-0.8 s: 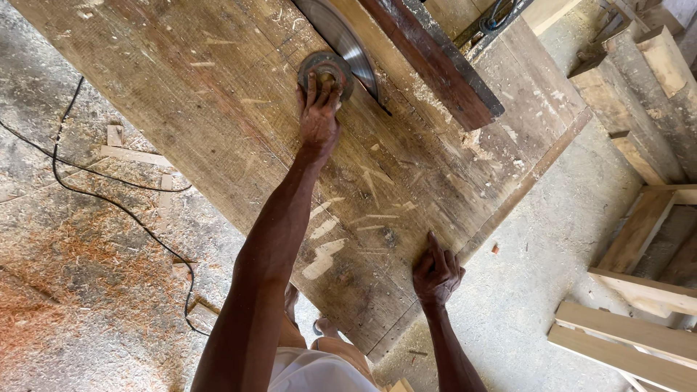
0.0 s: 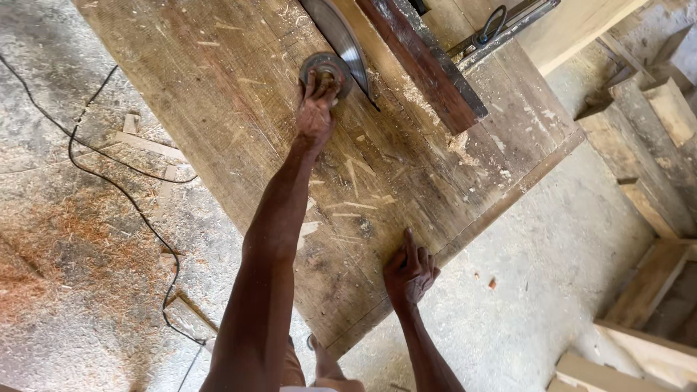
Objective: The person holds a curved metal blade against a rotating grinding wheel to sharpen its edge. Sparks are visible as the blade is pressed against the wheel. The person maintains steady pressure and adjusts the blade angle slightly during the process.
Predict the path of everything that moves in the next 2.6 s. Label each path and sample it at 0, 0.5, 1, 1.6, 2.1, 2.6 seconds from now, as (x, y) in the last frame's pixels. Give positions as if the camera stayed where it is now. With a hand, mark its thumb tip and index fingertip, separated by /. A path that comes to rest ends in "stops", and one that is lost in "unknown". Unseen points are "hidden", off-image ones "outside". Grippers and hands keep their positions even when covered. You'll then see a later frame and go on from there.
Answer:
round grey grinding disc: (325, 77) (327, 79) (333, 90) (319, 70) (333, 91) (323, 76)
left hand: (347, 88)/(342, 74) (354, 88)/(347, 73) (354, 103)/(350, 92) (332, 76)/(335, 64) (354, 105)/(350, 92) (339, 85)/(339, 74)

